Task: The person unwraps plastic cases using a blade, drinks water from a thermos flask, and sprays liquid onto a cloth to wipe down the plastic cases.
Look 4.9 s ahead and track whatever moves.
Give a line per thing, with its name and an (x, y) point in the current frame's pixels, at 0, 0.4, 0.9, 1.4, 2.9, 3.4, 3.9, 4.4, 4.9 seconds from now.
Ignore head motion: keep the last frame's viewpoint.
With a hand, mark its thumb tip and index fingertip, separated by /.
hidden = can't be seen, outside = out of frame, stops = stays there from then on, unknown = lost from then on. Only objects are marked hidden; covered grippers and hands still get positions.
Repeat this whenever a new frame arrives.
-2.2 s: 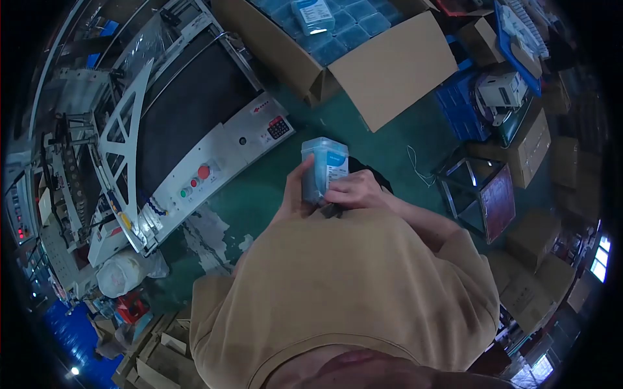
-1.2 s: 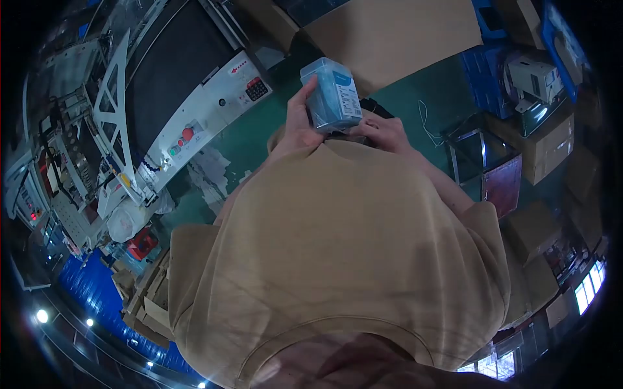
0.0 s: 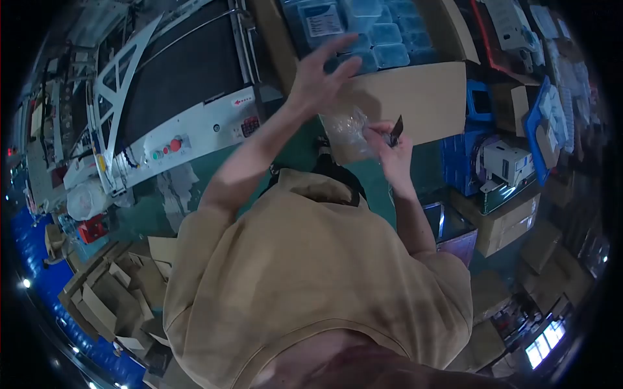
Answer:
clear plastic wrap: (346, 129) (187, 177) (145, 260) (124, 264) hidden hidden hidden hidden hidden
blade with taped handle: (395, 132) (201, 171) (150, 260) (101, 243) hidden hidden hidden hidden hidden
left hand: (360, 69)/(348, 35) (193, 180)/(175, 166) (146, 256)/(141, 255) (122, 261)/(121, 258) (84, 227)/(86, 224) (110, 246)/(113, 245) (151, 243)/(153, 241) (231, 278)/(235, 277) (344, 316)/(344, 315)
right hand: (368, 135)/(367, 133) (187, 157)/(181, 163) (140, 258)/(142, 257) (97, 245)/(104, 247) (33, 199)/(32, 195) (70, 236)/(69, 236) (142, 278)/(148, 280) (226, 315)/(232, 315) (306, 339)/(311, 337)

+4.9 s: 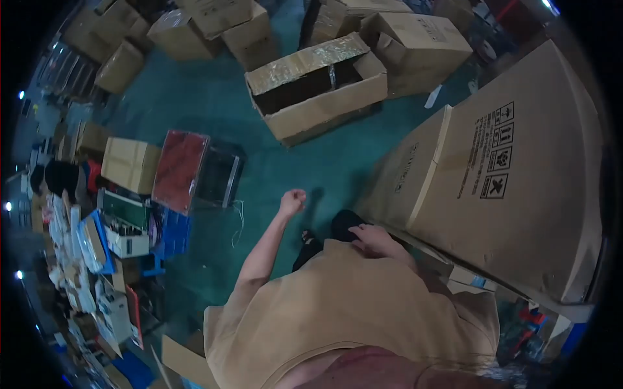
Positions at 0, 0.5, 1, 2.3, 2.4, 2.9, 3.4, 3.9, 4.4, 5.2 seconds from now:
white thermos flask: hidden hidden hidden (362, 9) (362, 9) (362, 9) (364, 7) outside outside hidden
white thermos lid: hidden hidden hidden (364, 2) (364, 2) (364, 2) (364, 3) outside outside hidden
left hand: (304, 196)/(304, 193) (298, 138)/(296, 140) (403, 50)/(400, 52) (454, 18)/(451, 19) (449, 4)/(448, 6) (427, 5)/(425, 6) (416, 8)/(415, 10) outside outside outside
right hand: (355, 244)/(351, 232) (389, 129)/(393, 127) (448, 57)/(452, 57) (482, 16)/(480, 15) (472, 5)/(471, 6) outside (367, 5)/(361, 3) outside outside outside

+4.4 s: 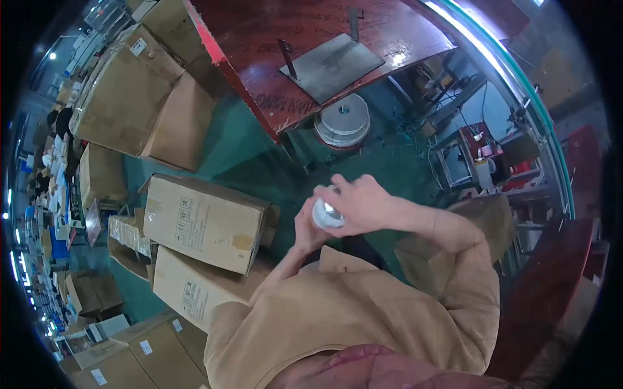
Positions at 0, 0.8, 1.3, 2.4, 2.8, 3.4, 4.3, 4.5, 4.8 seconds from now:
white thermos flask: (323, 217) hidden hidden (313, 266) (295, 263) (285, 269) (277, 234) (282, 240) (299, 271)
white thermos lid: (329, 213) hidden hidden (405, 178) (408, 175) (407, 174) (409, 178) (409, 179) (412, 183)
left hand: (340, 225)/(325, 199) (321, 243)/(308, 213) (311, 232)/(298, 206) (308, 251)/(291, 211) (282, 240)/(237, 208) (261, 242)/(207, 224) (271, 229)/(227, 178) (271, 228)/(231, 187) (287, 249)/(248, 227)
right hand: (332, 227)/(322, 191) (304, 247)/(294, 220) (301, 238)/(295, 225) (421, 179)/(411, 163) (421, 176)/(414, 159) (418, 177)/(411, 158) (421, 179)/(414, 163) (421, 180)/(414, 164) (423, 184)/(417, 167)

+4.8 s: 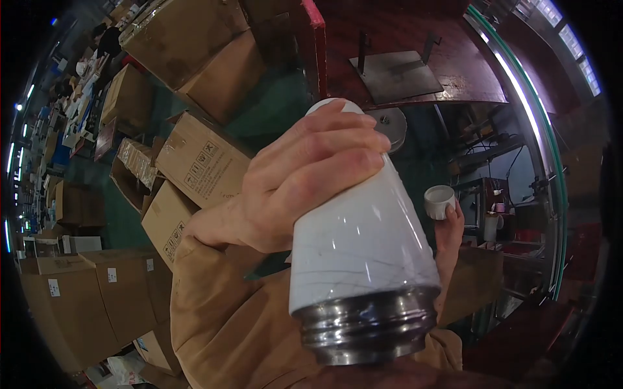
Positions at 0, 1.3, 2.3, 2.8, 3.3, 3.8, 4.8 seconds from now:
white thermos flask: (358, 229) (345, 204) (348, 242) (361, 250) (352, 199) (362, 210) (325, 246)
left hand: (372, 196)/(373, 152) (356, 158)/(357, 101) (368, 188)/(365, 140) (383, 194)/(388, 154) (368, 162)/(364, 105) (369, 167)/(377, 117) (355, 179)/(337, 130)

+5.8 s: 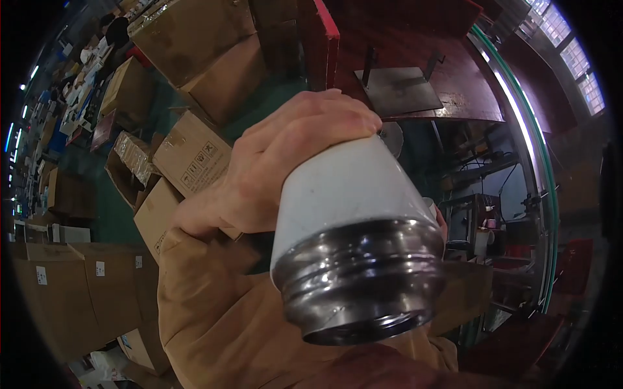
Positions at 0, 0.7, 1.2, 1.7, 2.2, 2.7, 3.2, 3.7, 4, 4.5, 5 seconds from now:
white thermos flask: (350, 209) (369, 240) (366, 256) (362, 257) (348, 216) (333, 199) (319, 222) (316, 236) (314, 245) (314, 176) (313, 190)
left hand: (355, 181)/(369, 127) (377, 201)/(395, 166) (383, 197)/(396, 165) (378, 193)/(401, 155) (354, 194)/(368, 140) (341, 159)/(344, 103) (336, 176)/(329, 129) unknown
right hand: (428, 216)/(428, 202) (427, 220)/(427, 206) (425, 219)/(427, 204) (422, 214)/(423, 200) (423, 217)/(425, 204) (418, 213)/(420, 200) (412, 209)/(414, 194) (416, 213)/(418, 199) (416, 215)/(418, 201) (415, 214)/(417, 202) (410, 210)/(413, 197)

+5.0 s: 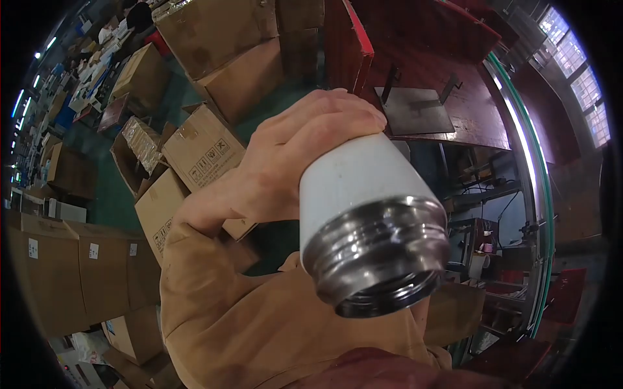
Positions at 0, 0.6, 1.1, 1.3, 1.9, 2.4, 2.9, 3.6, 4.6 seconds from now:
white thermos flask: (365, 199) (383, 253) (393, 260) (376, 244) (338, 180) (334, 194) (333, 200) (321, 198) (321, 207)
white thermos lid: hidden hidden hidden hidden (414, 221) (373, 184) (352, 196) (352, 190) (350, 204)
left hand: (365, 186)/(378, 127) (396, 203)/(425, 176) (410, 197)/(460, 173) (393, 187)/(430, 155) (342, 190)/(346, 143) (336, 215)/(334, 174) (339, 217)/(339, 182) (334, 211)/(332, 182) (328, 217)/(330, 194)
right hand: (417, 228)/(420, 215) (419, 233)/(422, 220) (418, 232)/(421, 218) (416, 230)/(419, 216) (422, 227)/(424, 207) (373, 208)/(369, 159) (349, 208)/(358, 177) (340, 192)/(358, 173) (345, 215)/(346, 191)

